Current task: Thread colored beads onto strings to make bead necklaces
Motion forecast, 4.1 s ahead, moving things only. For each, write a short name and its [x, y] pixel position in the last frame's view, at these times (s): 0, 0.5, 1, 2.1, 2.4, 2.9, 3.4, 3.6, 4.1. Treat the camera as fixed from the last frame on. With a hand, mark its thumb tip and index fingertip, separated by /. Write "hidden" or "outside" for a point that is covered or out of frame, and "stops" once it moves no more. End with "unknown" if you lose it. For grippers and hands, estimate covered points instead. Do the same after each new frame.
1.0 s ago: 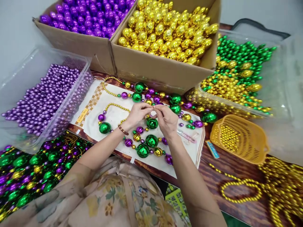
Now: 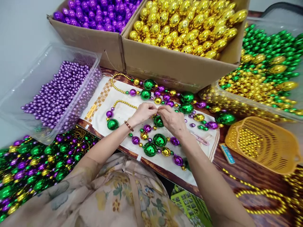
left hand: [157, 111]/[157, 114] [161, 108]/[159, 111] [163, 111]/[160, 112] [163, 113]/[159, 115] [161, 110]/[158, 112] [162, 111]/[161, 114] [162, 113]/[160, 116] [163, 110]/[161, 113] [166, 112]/[162, 115]
right hand: [159, 112]/[156, 113] [163, 107]/[162, 111] [162, 107]/[160, 110] [161, 108]/[160, 109] [166, 108]/[164, 109] [163, 110]/[159, 111] [163, 111]/[160, 114] [164, 111]/[161, 113] [168, 109]/[168, 110]

